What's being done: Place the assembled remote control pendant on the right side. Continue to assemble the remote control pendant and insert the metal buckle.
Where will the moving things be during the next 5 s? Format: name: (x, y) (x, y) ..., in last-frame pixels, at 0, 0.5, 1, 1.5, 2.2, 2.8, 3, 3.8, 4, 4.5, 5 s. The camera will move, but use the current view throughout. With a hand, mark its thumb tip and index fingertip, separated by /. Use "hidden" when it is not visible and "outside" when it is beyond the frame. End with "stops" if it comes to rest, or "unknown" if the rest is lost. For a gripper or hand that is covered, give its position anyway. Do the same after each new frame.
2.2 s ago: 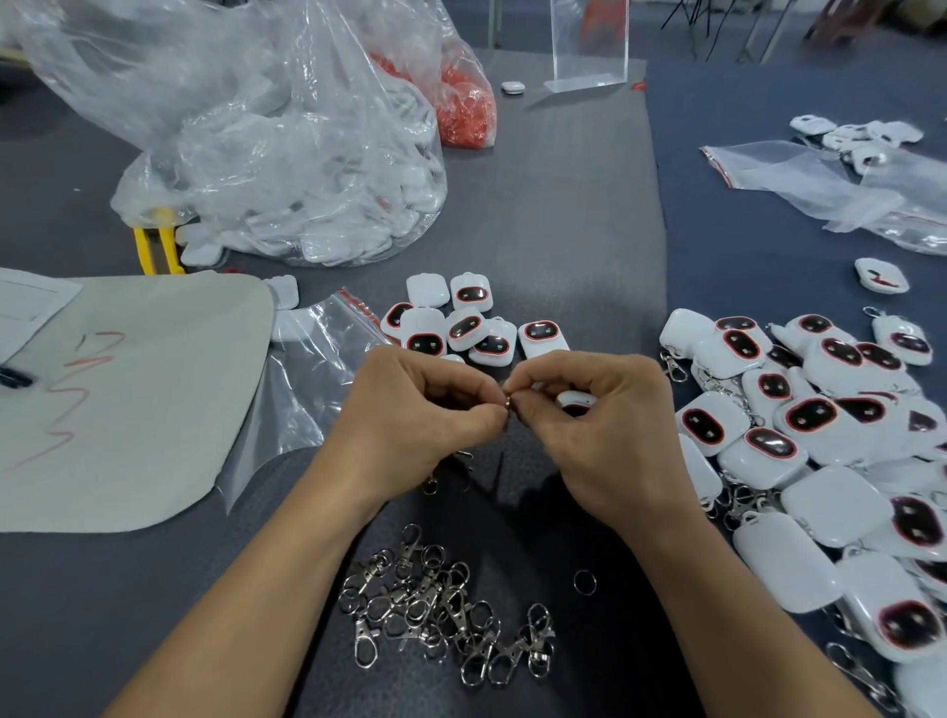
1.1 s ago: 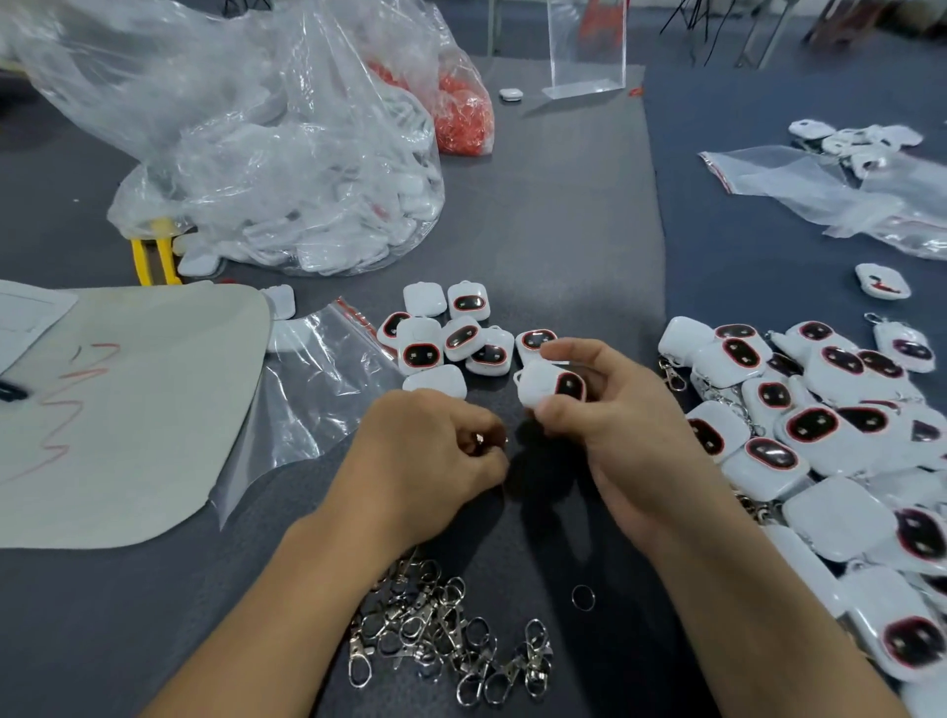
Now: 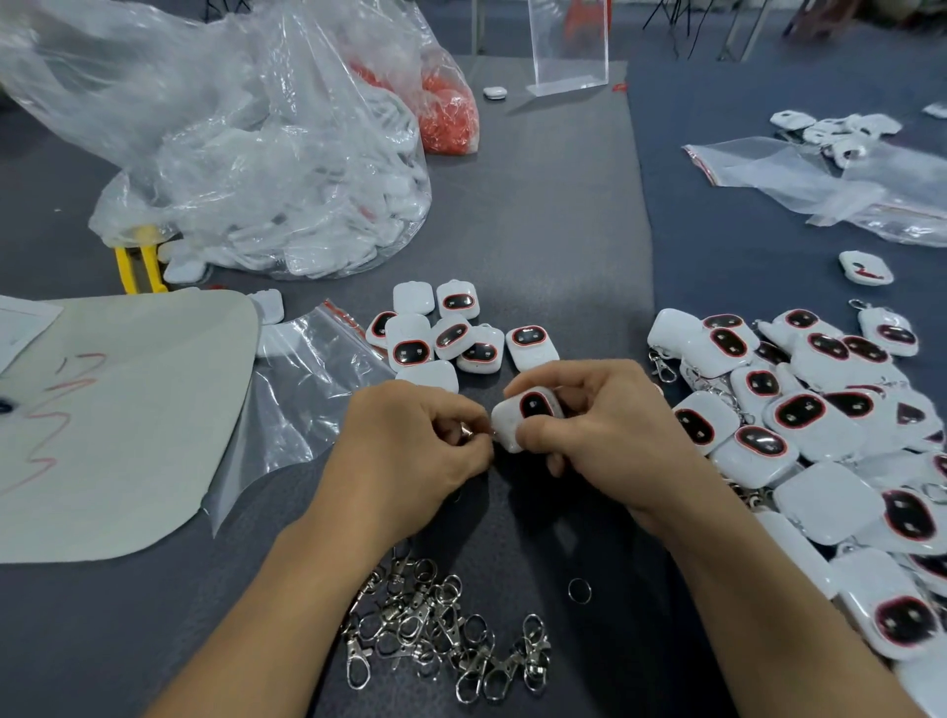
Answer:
white remote pendant with black and red face: (527, 417) (527, 401) (523, 378) (528, 372) (518, 369) (523, 371) (512, 377) (679, 389) stops
white remote pendant with black and red face: (531, 346) (531, 346) (531, 346) (531, 346) (531, 346) (531, 346) (531, 346) (520, 355) (519, 357) (529, 413) (514, 445)
metal swivel clasp with ring: (469, 432) (497, 416) (489, 380) (481, 388) (482, 400) (471, 421) (465, 418) hidden hidden hidden hidden
left hand: (492, 440)/(503, 422) (503, 422)/(500, 411) (500, 387)/(499, 380) (486, 392)/(486, 395) (482, 389)/(470, 415) (487, 411)/(485, 433) (476, 413)/(472, 430) (457, 387)/(450, 406) (456, 387)/(452, 402) (388, 459)/(428, 449) (422, 473)/(429, 473)
right hand: (519, 435)/(501, 403) (522, 415)/(505, 390) (520, 393)/(503, 356) (512, 390)/(506, 347) (500, 386)/(492, 354) (507, 386)/(518, 352) (492, 389)/(505, 356) (534, 399)/(503, 316) (516, 392)/(499, 337) (520, 400)/(520, 381) (499, 425)/(504, 407)

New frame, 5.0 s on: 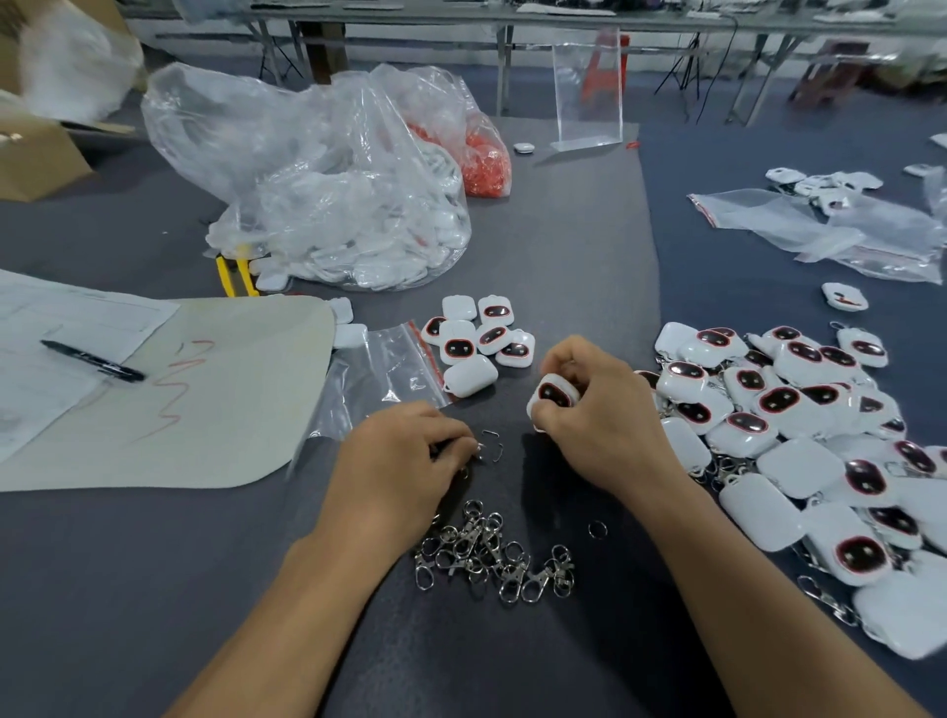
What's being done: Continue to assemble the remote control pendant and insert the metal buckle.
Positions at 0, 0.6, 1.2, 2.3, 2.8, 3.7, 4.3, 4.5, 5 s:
white remote pendant with black and red face: (552, 400) (541, 419) (541, 434) (558, 432) (555, 466) (552, 473) (602, 417) (594, 418) (577, 433)
bunch of metal swivel clasps: (488, 554) (488, 554) (488, 554) (488, 554) (488, 554) (521, 515) (499, 432) (504, 434) (518, 440)
metal swivel clasp with ring: hidden (431, 464) (499, 390) (505, 392) (456, 406) hidden hidden hidden hidden
left hand: (472, 436)/(477, 437) (473, 465)/(477, 450) (497, 383)/(506, 387) (514, 400)/(522, 379) (447, 399)/(484, 389) (530, 509)/(485, 412) (574, 456)/(576, 393) (562, 411)/(564, 392) (538, 377)/(546, 370)
right hand: (534, 402)/(540, 384) (525, 418)/(536, 402) (510, 401)/(512, 402) (516, 393)/(507, 395) (497, 420)/(501, 428) (503, 430)/(503, 439) (591, 353)/(576, 383) (567, 359)/(561, 385) (545, 371)/(524, 372)

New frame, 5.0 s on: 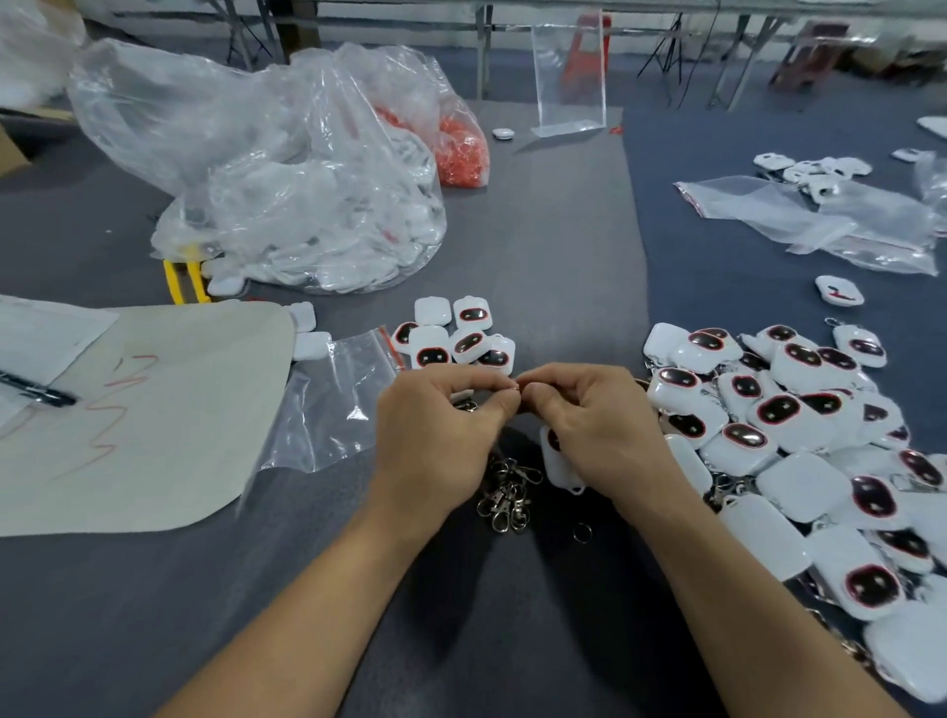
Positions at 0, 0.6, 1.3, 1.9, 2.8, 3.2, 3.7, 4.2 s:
white remote pendant with black and red face: (561, 457) (573, 444) (565, 464) (565, 485) (570, 470) (572, 464) (569, 465) (569, 475)
left hand: (517, 392)/(526, 387) (531, 393)/(522, 380) (505, 393)/(517, 383) (458, 364)/(466, 357) (470, 391)/(487, 377) (509, 407)/(521, 397) (505, 403)/(518, 380) (495, 395)/(506, 394)
right hand: (526, 384)/(503, 386) (527, 376)/(523, 390) (507, 398)/(502, 405) (500, 421)/(504, 417) (491, 434)/(497, 433) (522, 416)/(516, 418) (514, 404)/(503, 402) (520, 399)/(510, 404)

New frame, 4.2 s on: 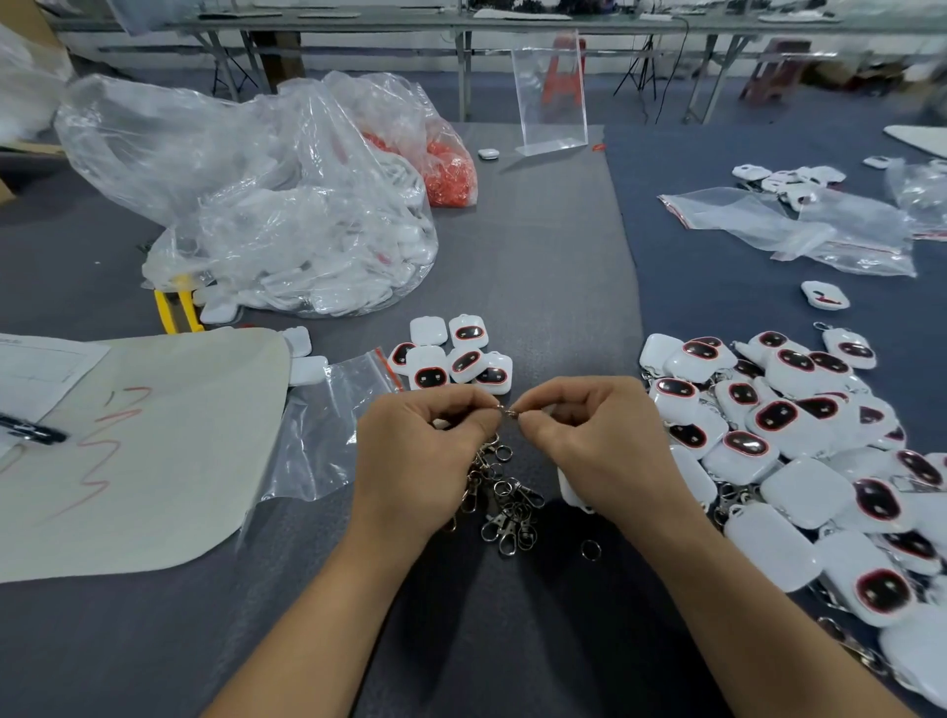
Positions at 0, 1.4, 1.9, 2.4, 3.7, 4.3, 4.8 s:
white remote pendant with black and red face: (573, 490) (565, 491) (567, 500) (609, 429) (544, 427) (537, 428) (551, 411)
metal swivel clasp with ring: (500, 410) (504, 441) (499, 453) (448, 421) (501, 449) (499, 448) (517, 421)
left hand: (494, 413)/(506, 412) (500, 442)/(509, 427) (489, 470)/(500, 450) (468, 414)/(469, 402) (514, 450)/(518, 451) (514, 450)/(518, 448) (523, 426)/(522, 426)
right hand: (519, 415)/(510, 421) (510, 425)/(509, 430) (505, 444)/(502, 447) (595, 353)/(563, 383) (526, 437)/(535, 400) (525, 434)/(535, 415) (543, 417)/(543, 395)

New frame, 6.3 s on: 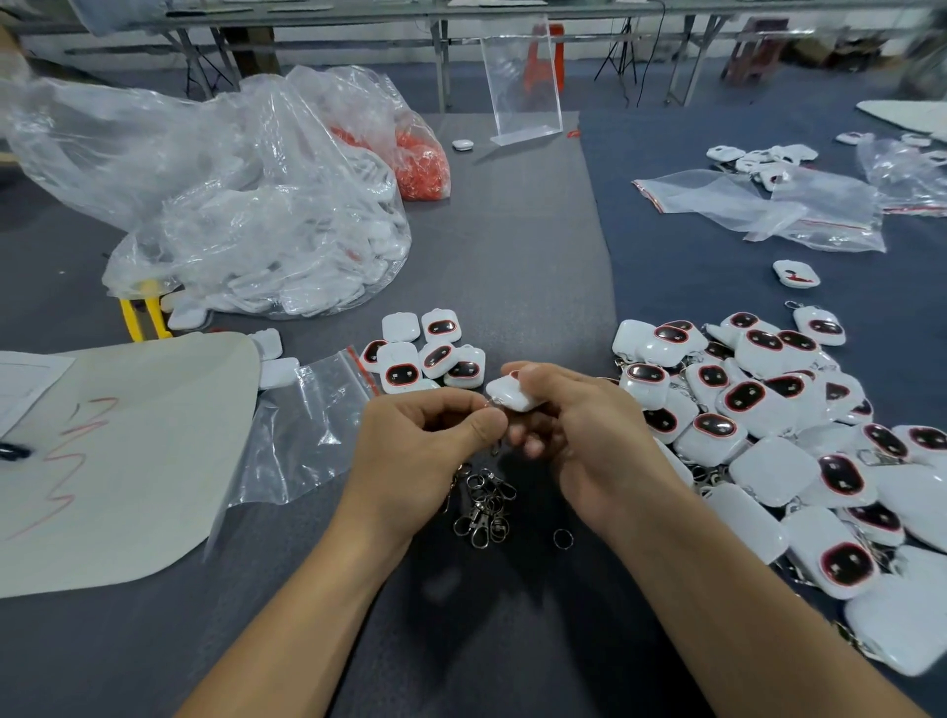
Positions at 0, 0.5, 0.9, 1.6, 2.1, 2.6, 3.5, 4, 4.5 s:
white remote pendant with black and red face: (513, 391) (511, 375) (514, 383) (513, 390) (593, 378) (669, 339) stops
white remote pendant with black and red face: (465, 367) (465, 367) (465, 367) (465, 367) (465, 367) (465, 367) (520, 407) (533, 416) (538, 403)
metal swivel clasp with ring: (491, 410) (459, 418) (478, 425) (485, 434) (591, 429) hidden hidden hidden hidden
metal swivel clasp with ring: hidden hidden hidden hidden hidden hidden hidden (508, 495) (471, 445)
left hand: (504, 414)/(508, 413) (473, 408)/(476, 405) (488, 427)/(495, 436) (490, 442)/(484, 459) (488, 416)/(486, 415) (476, 419)/(466, 414) (407, 409)/(410, 426) (513, 489)/(510, 482) (467, 440)/(469, 396)
right hand: (515, 380)/(498, 379) (501, 369)/(515, 342) (498, 373)/(513, 352) (505, 375)/(507, 361) (588, 354)/(577, 359) (562, 395)/(533, 362) (538, 368)/(500, 410) (540, 388)/(519, 391) (513, 425)/(526, 386)

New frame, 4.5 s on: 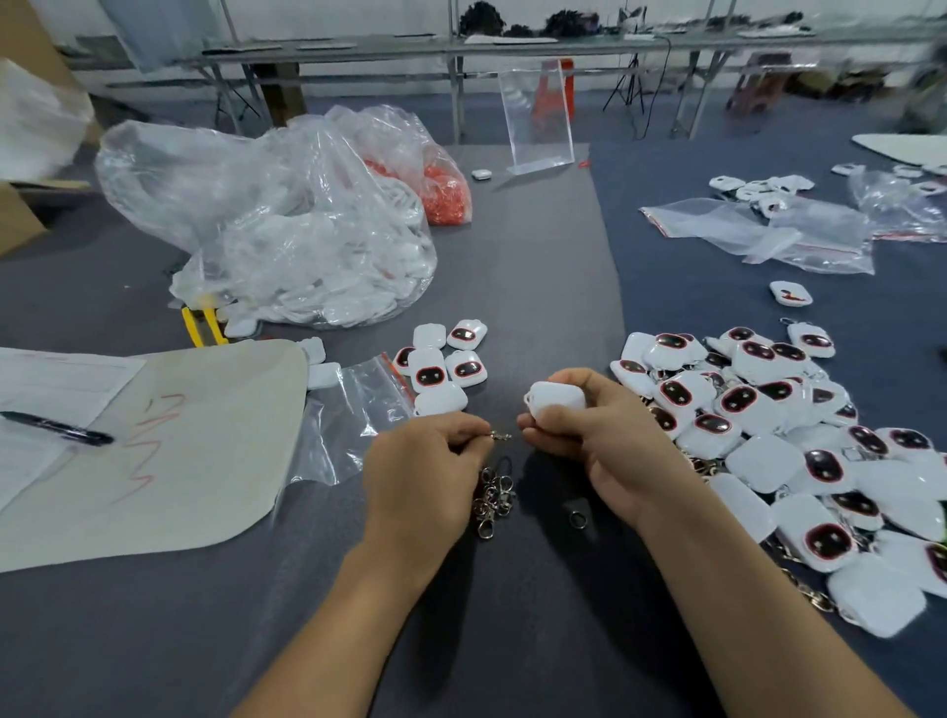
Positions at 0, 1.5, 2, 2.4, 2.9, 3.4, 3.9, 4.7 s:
white remote pendant with black and red face: (555, 401) (539, 419) (549, 407) (549, 412) (540, 415) (527, 514) (576, 427) (551, 439)
metal swivel clasp with ring: (497, 435) (502, 426) (498, 410) (504, 426) (490, 420) (496, 437) (510, 456) (509, 461)
left hand: (493, 432)/(497, 392) (494, 424)/(510, 418) (496, 417)/(503, 411) (497, 427)/(509, 423) (481, 433)/(492, 437) (501, 442)/(510, 440) (514, 464)/(515, 468) (522, 461)/(524, 466)
right hand: (533, 421)/(545, 387) (503, 418)/(499, 414) (505, 411)/(499, 409) (505, 422)/(496, 419) (498, 433)/(487, 414) (529, 455)/(524, 417) (555, 441)/(569, 427) (560, 448)/(539, 433)

